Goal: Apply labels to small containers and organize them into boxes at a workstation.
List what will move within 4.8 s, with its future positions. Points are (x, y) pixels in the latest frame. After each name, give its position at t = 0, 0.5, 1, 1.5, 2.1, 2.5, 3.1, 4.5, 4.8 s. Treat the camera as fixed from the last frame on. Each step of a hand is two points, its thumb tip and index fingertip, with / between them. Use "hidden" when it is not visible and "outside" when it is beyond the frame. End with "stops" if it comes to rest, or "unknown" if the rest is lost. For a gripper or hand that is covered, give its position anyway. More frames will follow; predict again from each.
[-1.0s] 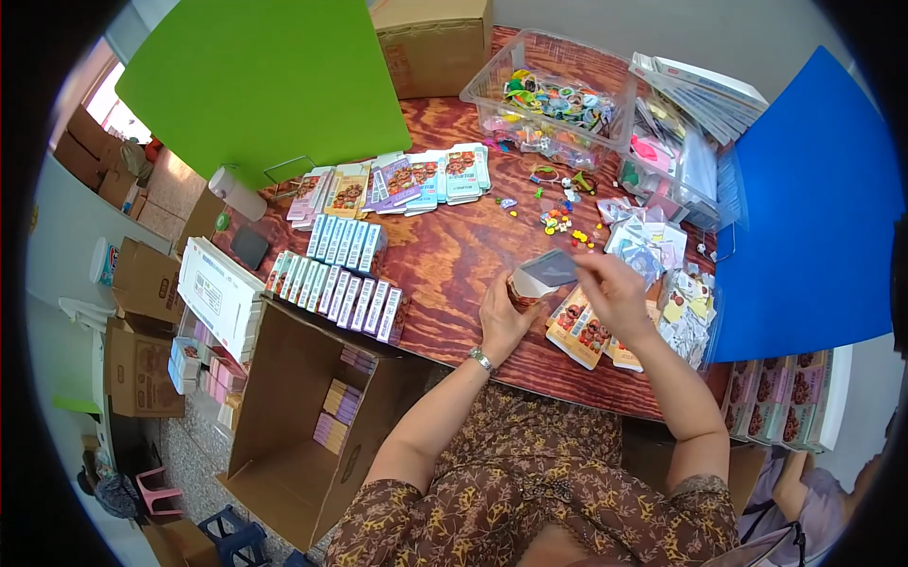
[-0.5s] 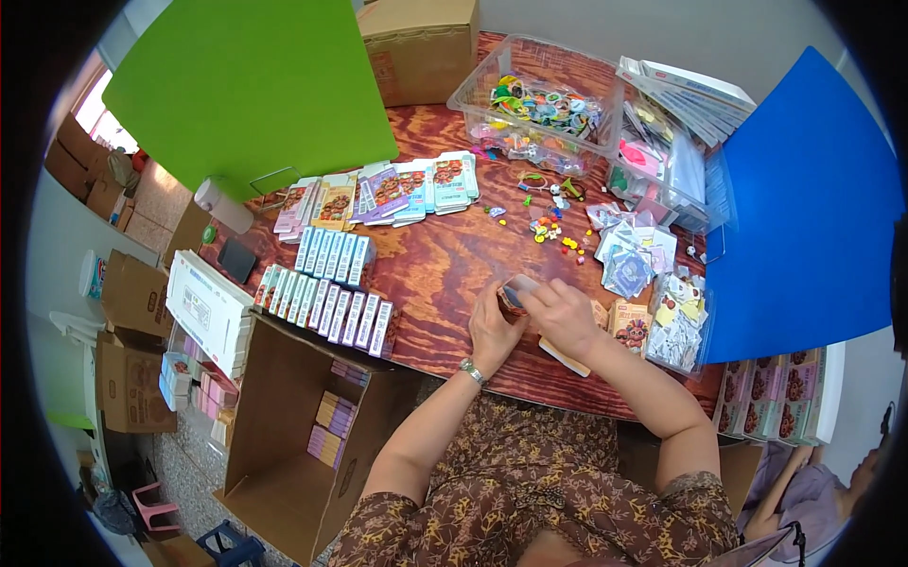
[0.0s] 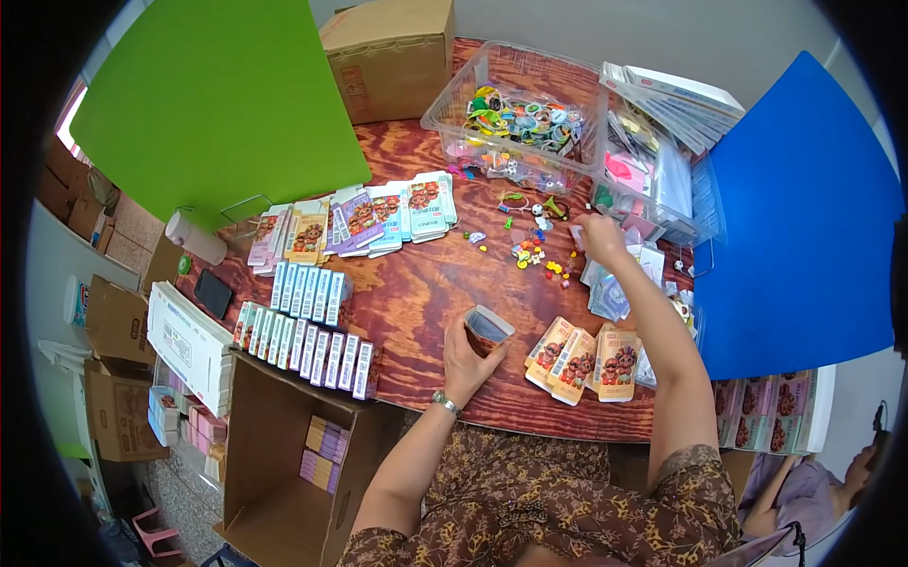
small open orange printed carton: (487, 330) (488, 332) (490, 331) (491, 330) (494, 323) (462, 326) (464, 291) (490, 333) (492, 334)
dark hair tie with green ornament: (555, 210) (555, 210) (557, 208) (549, 232) (501, 307) (586, 359) outside hidden hidden
small pink packet: (579, 237) (577, 239) (577, 248) (578, 258) (521, 300) hidden hidden (488, 317) hidden
left hand: (506, 343)/(473, 311) (506, 344)/(473, 311) (509, 344)/(476, 311) (507, 343)/(474, 311) (511, 342)/(478, 309) (499, 357)/(475, 309) (490, 317)/(471, 281) (508, 346)/(481, 311) (511, 348)/(483, 307)
right hand: (578, 239)/(575, 225) (583, 249)/(572, 222) (564, 222)/(566, 215) (559, 229)/(561, 225) (520, 288)/(514, 282) (586, 349)/(581, 338) outside (507, 331)/(489, 321) (515, 340)/(513, 334)

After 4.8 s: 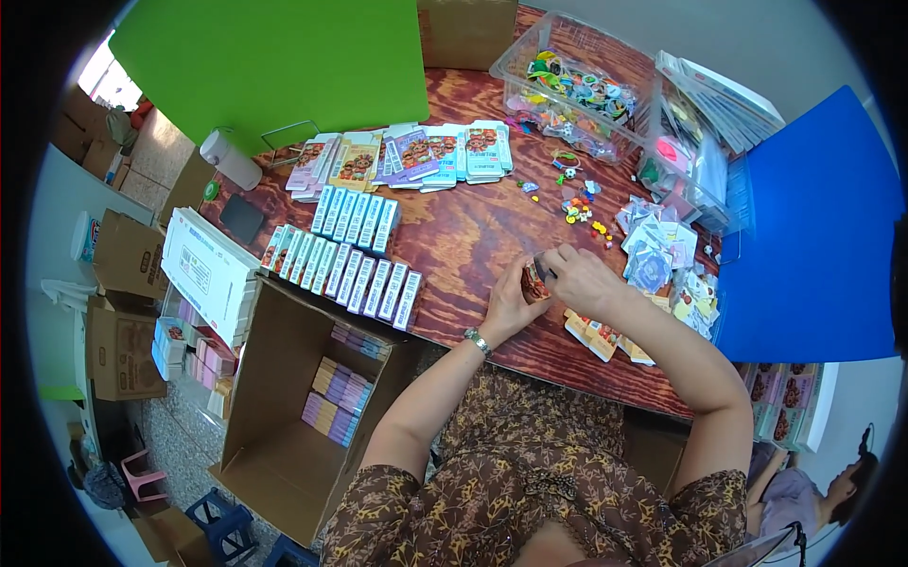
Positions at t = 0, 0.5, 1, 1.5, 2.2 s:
small open orange printed carton: (535, 282) (538, 273) (534, 280) (516, 285) (510, 275)
small lavender charm: (529, 187) (529, 187) (526, 188) (533, 268) hidden
left hand: (552, 299)/(530, 254) (547, 291)/(523, 250) (547, 296)/(523, 256) (543, 298)/(516, 256) (531, 291)/(504, 254)
right hand: (560, 290)/(558, 284) (559, 237)/(554, 222) (530, 201)/(534, 188) (548, 277)/(545, 262) (670, 306)/(679, 305)

